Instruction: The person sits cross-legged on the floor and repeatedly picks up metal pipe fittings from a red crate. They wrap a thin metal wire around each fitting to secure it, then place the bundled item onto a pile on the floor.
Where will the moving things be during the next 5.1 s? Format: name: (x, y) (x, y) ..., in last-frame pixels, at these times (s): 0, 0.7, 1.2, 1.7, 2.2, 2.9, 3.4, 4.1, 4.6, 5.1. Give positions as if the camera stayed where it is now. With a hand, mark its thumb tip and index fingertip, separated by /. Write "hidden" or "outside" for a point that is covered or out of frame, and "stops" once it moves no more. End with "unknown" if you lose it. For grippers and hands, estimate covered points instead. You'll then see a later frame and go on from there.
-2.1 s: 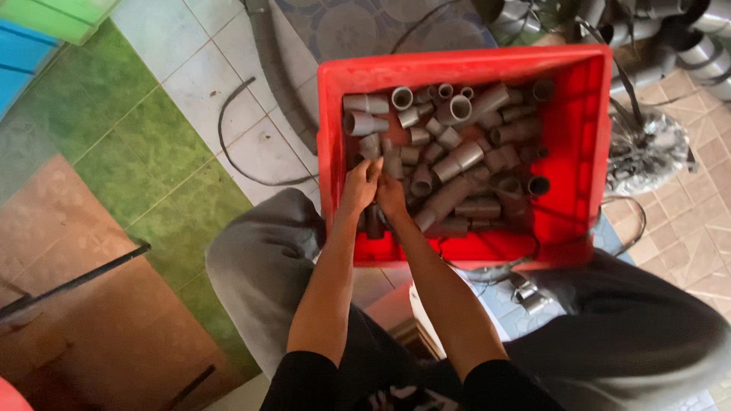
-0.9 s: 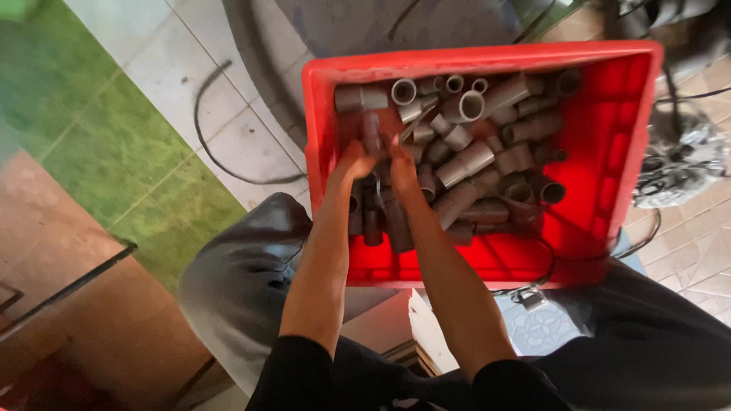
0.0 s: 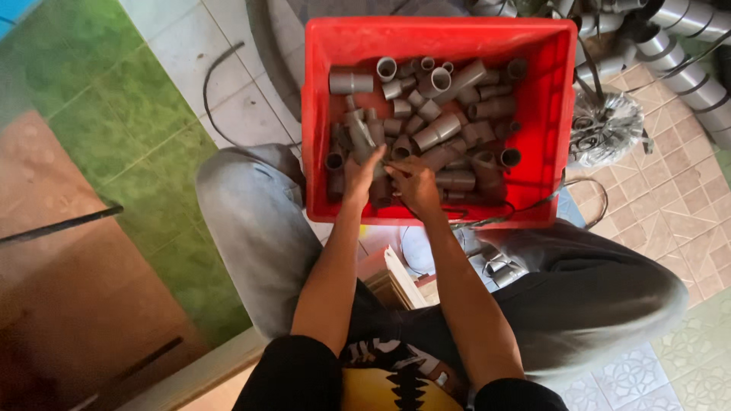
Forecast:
gray reducer pipe fitting: (361, 137) (348, 148) (362, 152) (385, 162) (398, 170) (410, 161) (395, 167) (416, 166) (415, 165) (396, 172)
long thin gray tying strip: (394, 168) (402, 201) (402, 199) (411, 214) (409, 212) (390, 118) (381, 107) (352, 120) (361, 127) (329, 123)
left hand: (388, 145)/(368, 149) (353, 137)/(345, 149) (376, 142)/(362, 148) (421, 175)/(398, 156) (339, 112)/(366, 111) (364, 124)/(372, 127) (397, 127)/(401, 136) (312, 94)/(320, 86) (328, 105)/(328, 91) (364, 117)/(364, 113)
right hand: (388, 173)/(389, 167) (401, 202)/(400, 197) (391, 184)/(395, 177) (379, 195)/(388, 179) (385, 197)/(401, 169) (394, 189)/(415, 165) (383, 193)/(400, 169) (402, 190)/(419, 181) (402, 191)/(416, 167) (384, 202)/(402, 175)

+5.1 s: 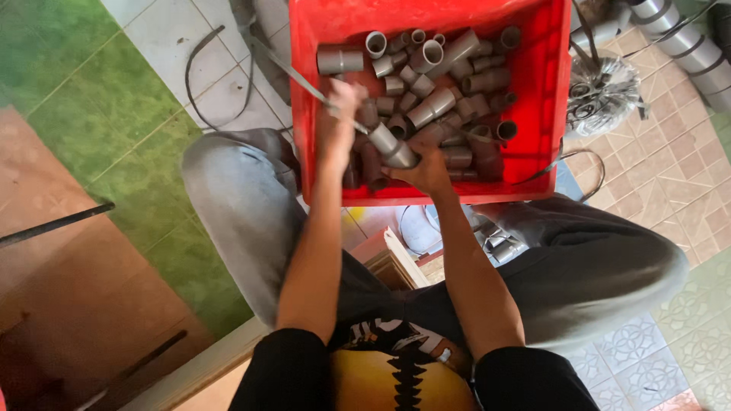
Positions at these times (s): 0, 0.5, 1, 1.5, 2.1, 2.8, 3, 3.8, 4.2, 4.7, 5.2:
gray reducer pipe fitting: (392, 147) (384, 159) (377, 157) (370, 164) hidden hidden hidden hidden hidden hidden hidden
long thin gray tying strip: (320, 97) (352, 111) (336, 114) (328, 126) (358, 138) (379, 142) (370, 136) (382, 143) (369, 141) (376, 137) (375, 152)
left hand: (357, 88)/(356, 85) (334, 86)/(390, 96) (358, 130)/(349, 112) (331, 115)/(350, 131) (343, 111)/(362, 121) (336, 115)/(351, 123) (364, 115)/(397, 127) (353, 121)/(358, 124) (365, 118)/(379, 125) (334, 110)/(361, 108) (362, 116)/(376, 131)
right hand: (381, 179)/(398, 149) (381, 181)/(391, 146) (363, 183)/(378, 149) (383, 173)/(381, 146) (359, 157)/(361, 156) (399, 143)/(404, 144) (372, 166)/(382, 145) (401, 168)/(403, 141) (389, 168)/(393, 153) (402, 148)/(401, 144) (395, 171)/(396, 156)

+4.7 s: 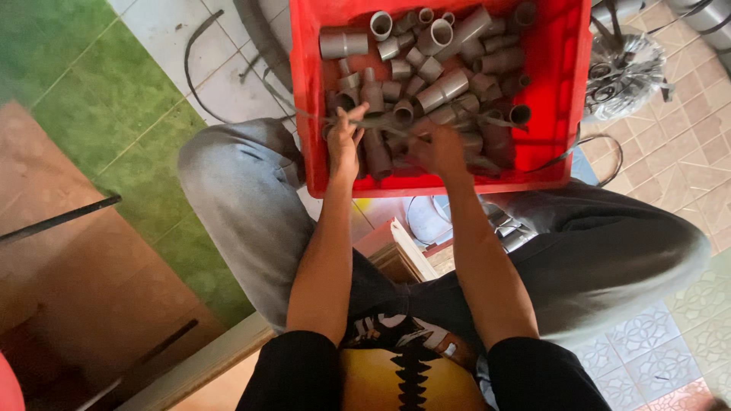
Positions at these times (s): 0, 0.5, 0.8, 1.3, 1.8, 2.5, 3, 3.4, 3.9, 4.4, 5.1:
long thin gray tying strip: (383, 127) (381, 143) (380, 138) (372, 123) (357, 123) (380, 171) (376, 150) (399, 185) (438, 181) (450, 171) (426, 158)
left hand: (338, 100)/(367, 97) (367, 105)/(382, 120) (335, 107)/(364, 109) (333, 101)/(359, 102) (341, 108)/(350, 107) (381, 155)/(377, 172) (342, 125)/(353, 125) (386, 166)/(393, 162) (410, 174)/(394, 153) (403, 156)/(408, 149) (393, 146)/(378, 115)
right hand: (409, 138)/(409, 133) (402, 162)/(404, 147) (398, 148)/(399, 153) (415, 150)/(409, 156) (399, 140)/(400, 131) (373, 162)/(385, 170) (376, 101)/(367, 109) (371, 157)/(375, 167) (445, 145)/(453, 147) (457, 139)/(456, 149) (438, 111)/(419, 122)

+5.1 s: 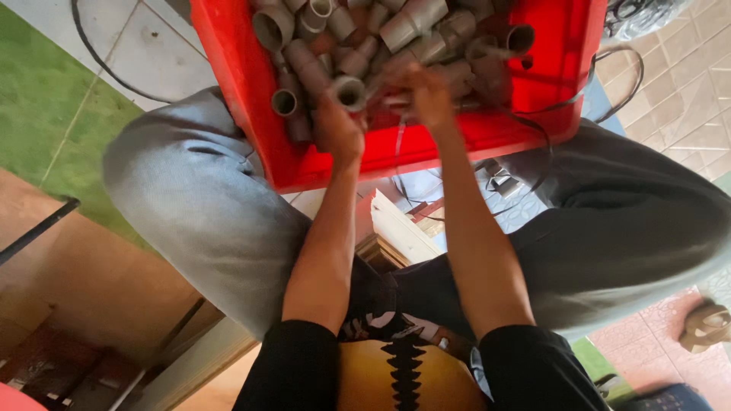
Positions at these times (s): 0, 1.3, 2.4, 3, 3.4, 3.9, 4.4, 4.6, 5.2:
long thin gray tying strip: (402, 126) (467, 50) (464, 46) (471, 48) (429, 49) (463, 29) (482, 7) (497, 28) (470, 32)
long stack of nested gray fittings: (420, 53) (420, 53) (420, 53) (420, 53) (416, 56) (415, 17) (431, 7) (442, 17) (442, 17)
left hand: (361, 113)/(336, 76) (339, 71)/(357, 95) (323, 41)/(295, 51) (407, 120)/(399, 118) (389, 82)/(392, 64) (390, 30)/(366, 7) (420, 37)/(416, 42) (432, 57)/(429, 48) (453, 92)/(452, 54)
right hand: (410, 64)/(389, 78) (427, 80)/(435, 81) (471, 60)/(467, 67) (462, 62)/(461, 62) (424, 74)/(419, 77) (470, 32)/(457, 36) (477, 11)/(465, 44) (483, 33)/(463, 59) (484, 72)/(471, 79)

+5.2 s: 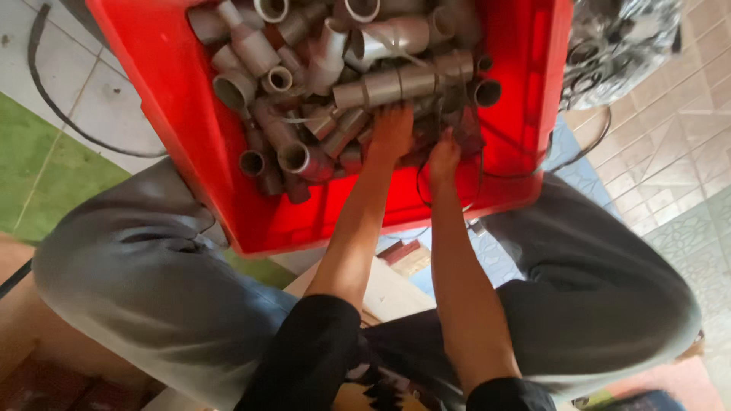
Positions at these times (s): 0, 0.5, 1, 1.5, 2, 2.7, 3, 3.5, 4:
long thin gray tying strip: (434, 74) (432, 65) (429, 66) (393, 61) (360, 53) (388, 60) (403, 58) (411, 16) (380, 61)
long stack of nested gray fittings: (402, 82) (402, 82) (402, 82) (402, 82) (411, 78) (402, 98) (398, 114) (412, 113) (412, 99)
gray pipe coupling: (420, 128) (415, 108) (384, 119) hidden hidden hidden hidden hidden hidden
left hand: (419, 137)/(416, 99) (418, 113)/(414, 96) (393, 145)/(374, 109) (337, 129)/(337, 131) (362, 70)/(310, 21) (388, 146)/(363, 111) (394, 166)/(369, 131) (401, 156)/(395, 135) (350, 131)/(338, 115)
right hand: (449, 116)/(438, 118) (432, 110)/(436, 95) (426, 96)/(425, 91) (384, 93)/(383, 78) (364, 72)/(376, 62) (374, 93)/(392, 117) (386, 95)/(412, 103) (401, 43)/(401, 25) (369, 90)/(381, 98)

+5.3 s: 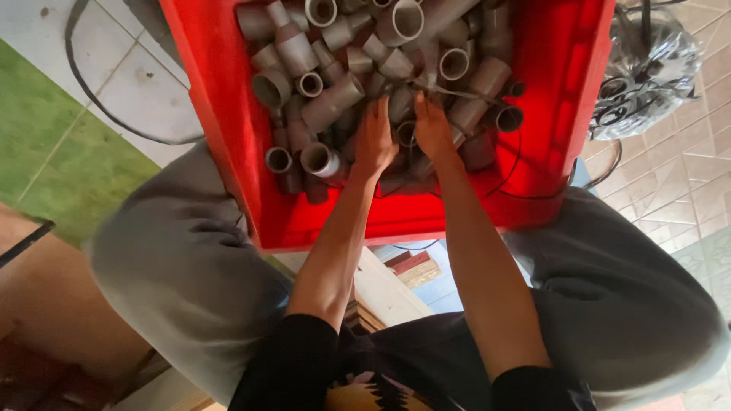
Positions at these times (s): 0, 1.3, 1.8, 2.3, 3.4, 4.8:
long thin gray tying strip: (445, 90) (422, 103) (427, 103) (378, 175) (354, 190) (300, 151)
gray stepped pipe fitting: (400, 105) (375, 146) (367, 142) (345, 162) (299, 174) (386, 196)
left hand: (398, 143)/(390, 88) (392, 132)/(365, 106) (395, 161)/(363, 132) (383, 170)/(360, 158) (306, 176)/(293, 164) (216, 135)/(240, 115)
right hand: (415, 85)/(411, 92) (434, 107)/(401, 102) (433, 110)/(407, 120) (368, 183)/(368, 194) (362, 208)/(364, 192) (376, 232)/(389, 198)

